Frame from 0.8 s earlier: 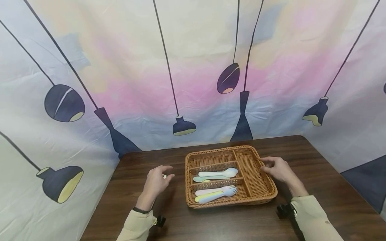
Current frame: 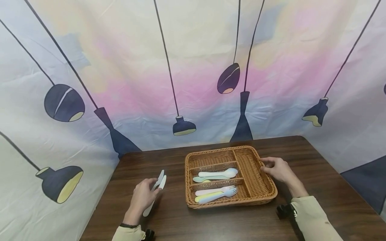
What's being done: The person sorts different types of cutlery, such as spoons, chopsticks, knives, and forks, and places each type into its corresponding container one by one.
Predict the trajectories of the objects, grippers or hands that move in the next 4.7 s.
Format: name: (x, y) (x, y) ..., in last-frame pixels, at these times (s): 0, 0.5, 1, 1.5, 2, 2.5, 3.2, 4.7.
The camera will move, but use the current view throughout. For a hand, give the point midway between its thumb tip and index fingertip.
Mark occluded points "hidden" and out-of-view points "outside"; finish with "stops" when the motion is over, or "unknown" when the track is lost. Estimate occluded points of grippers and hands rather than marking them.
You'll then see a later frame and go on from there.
gray-blue plastic knife: (156, 185) (156, 185) (155, 186) (155, 186) (154, 183) (160, 171) (175, 156) (199, 147)
left hand: (154, 185) (150, 189) (147, 191) (144, 194) (144, 191) (150, 178) (166, 160) (187, 151)

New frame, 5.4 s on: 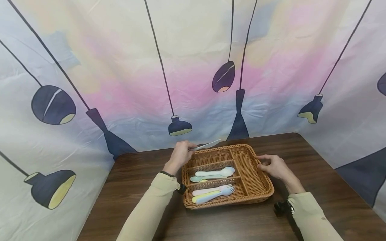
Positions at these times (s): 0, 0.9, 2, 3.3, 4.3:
gray-blue plastic knife: (203, 146) (210, 148) (211, 160) stops
left hand: (191, 150) (198, 150) (196, 151) (171, 164) (156, 182)

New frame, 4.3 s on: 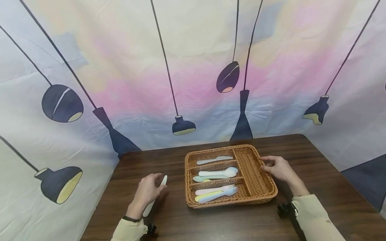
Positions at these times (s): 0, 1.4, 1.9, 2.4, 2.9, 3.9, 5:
white plastic knife: (156, 195) (156, 196) (156, 195) (156, 193) (161, 185) (174, 164) (194, 152)
left hand: (159, 181) (155, 195) (151, 196) (150, 195) (153, 187) (167, 166) (187, 153)

